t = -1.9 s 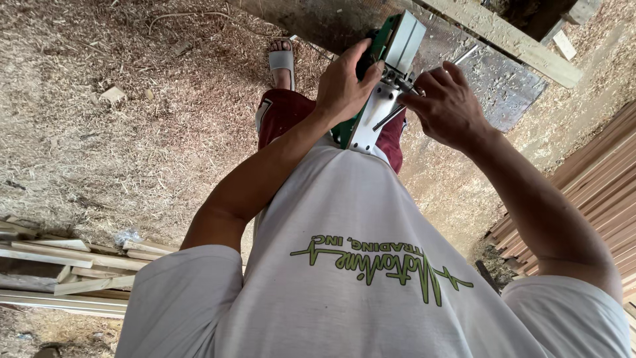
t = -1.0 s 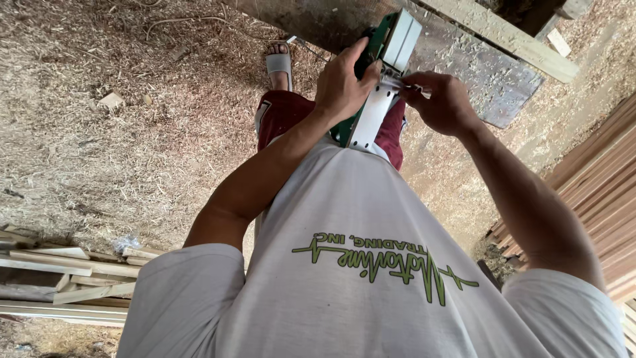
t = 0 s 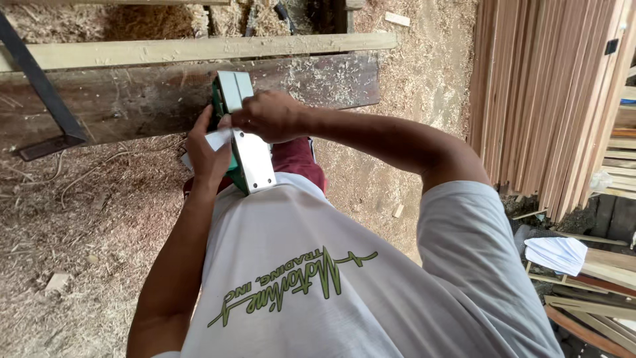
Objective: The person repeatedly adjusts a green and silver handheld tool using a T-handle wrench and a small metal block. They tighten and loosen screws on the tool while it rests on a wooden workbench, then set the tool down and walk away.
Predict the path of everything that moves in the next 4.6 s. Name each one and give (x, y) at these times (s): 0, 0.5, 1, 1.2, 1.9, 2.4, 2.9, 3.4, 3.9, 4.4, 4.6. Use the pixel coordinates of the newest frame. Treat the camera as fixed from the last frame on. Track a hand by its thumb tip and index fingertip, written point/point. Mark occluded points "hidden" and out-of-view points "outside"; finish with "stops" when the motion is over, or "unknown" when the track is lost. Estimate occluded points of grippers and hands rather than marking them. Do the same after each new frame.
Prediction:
steel T-handle wrench: (235, 127) (254, 118) (247, 106) (243, 106) (240, 121) (249, 112) (245, 115) (241, 121) (242, 117) (263, 105) (256, 106)
left hand: (227, 117)/(209, 106) (224, 119)/(203, 108) (224, 117)/(205, 106) (224, 117)/(207, 106) (224, 118)/(205, 107) (223, 117)/(205, 106) (226, 116)/(208, 104) (224, 115)/(205, 102) (216, 125)/(205, 102) (226, 118)/(209, 100) (227, 118)/(209, 106)
right hand: (239, 125)/(238, 124) (255, 138)/(247, 134) (269, 122)/(238, 132) (268, 120)/(245, 131) (235, 126)/(229, 126) (251, 128)/(237, 133) (248, 129)/(239, 128) (234, 139)/(225, 123) (227, 134)/(231, 119) (266, 112)/(254, 98) (267, 115)/(264, 108)

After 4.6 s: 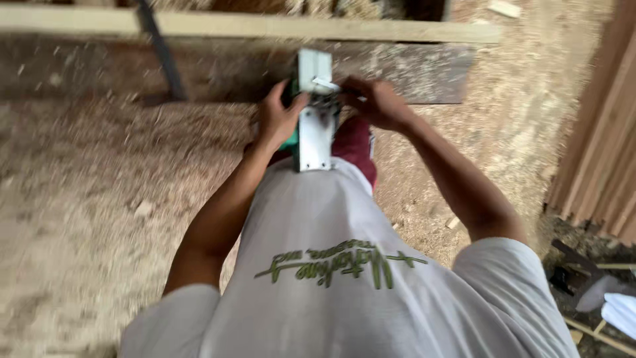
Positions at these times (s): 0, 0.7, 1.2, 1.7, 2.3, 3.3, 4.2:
steel T-handle wrench: (336, 88) (338, 91) (338, 95) (332, 96) (398, 63) (393, 73) (393, 73)
small dark metal piece: hidden hidden hidden hidden (210, 74) (288, 72) (335, 96)
left hand: (306, 96)/(292, 81) (309, 93)/(291, 78) (309, 95)/(294, 80) (303, 96)/(289, 77) (211, 83)/(203, 73) (294, 70)/(291, 63) (299, 86)/(284, 72)
right hand: (345, 99)/(343, 92) (341, 112)/(328, 107) (331, 123)/(322, 108) (314, 110)/(319, 96) (374, 64)/(379, 57) outside (329, 98)/(328, 91)

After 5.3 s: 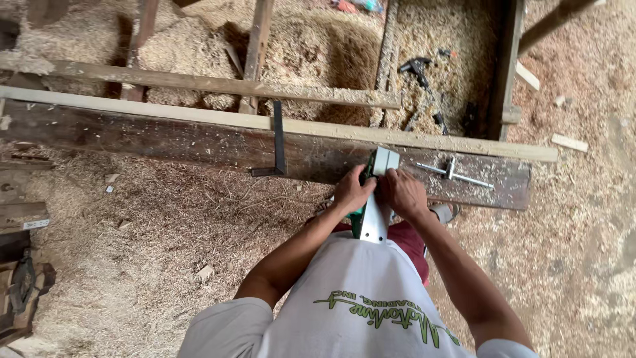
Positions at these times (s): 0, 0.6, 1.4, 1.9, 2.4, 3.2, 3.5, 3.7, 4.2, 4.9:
right hand: (381, 176)/(391, 177) (395, 171)/(403, 177) (386, 184)/(380, 174) (383, 182)/(385, 177) (385, 184)/(381, 179) (380, 176)/(394, 191) (378, 176)/(391, 181) (379, 179)/(388, 178) (382, 180)/(387, 180) (385, 182)/(391, 178)

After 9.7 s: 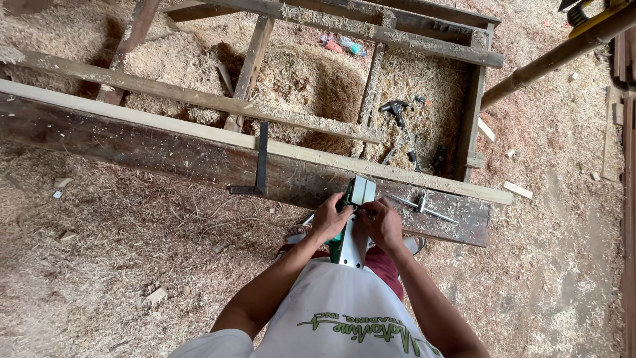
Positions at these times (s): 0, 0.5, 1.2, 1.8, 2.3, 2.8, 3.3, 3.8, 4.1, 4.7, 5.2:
steel T-handle wrench: (422, 206) (422, 206) (422, 206) (422, 206) (422, 206) (422, 206) (422, 206) (422, 206) (422, 206) (422, 209) (404, 202)
right hand: (361, 210)/(365, 209) (361, 211)/(364, 211) (360, 210)/(365, 211) (360, 210)/(365, 211) (361, 210)/(365, 211) (361, 210)/(365, 211) (360, 210)/(365, 212) (360, 211)/(365, 210) (360, 209)/(364, 210) (406, 211)/(413, 202) (412, 195)/(405, 198)

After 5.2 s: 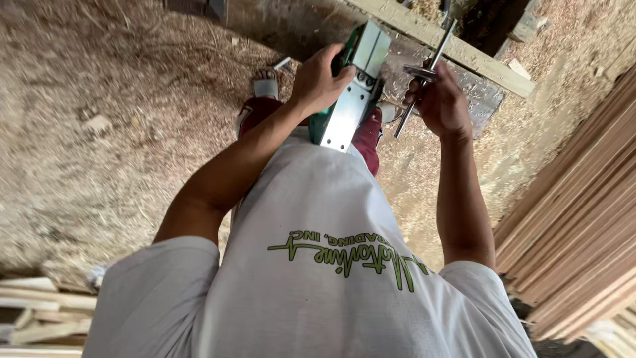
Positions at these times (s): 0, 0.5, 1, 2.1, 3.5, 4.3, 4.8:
steel T-handle wrench: (425, 77) (382, 75) (361, 77) (369, 83) (358, 82) (359, 71) (365, 70)
left hand: (351, 69)/(341, 49) (353, 68)/(342, 47) (352, 69)/(343, 60) (357, 75)/(347, 49) (354, 79)/(349, 45) stops
right hand: (441, 69)/(429, 72) (381, 93)/(366, 94) (367, 82)/(362, 77) (380, 87)/(365, 90) (365, 86)/(364, 79) (366, 82)/(370, 86) (365, 79)/(369, 85)

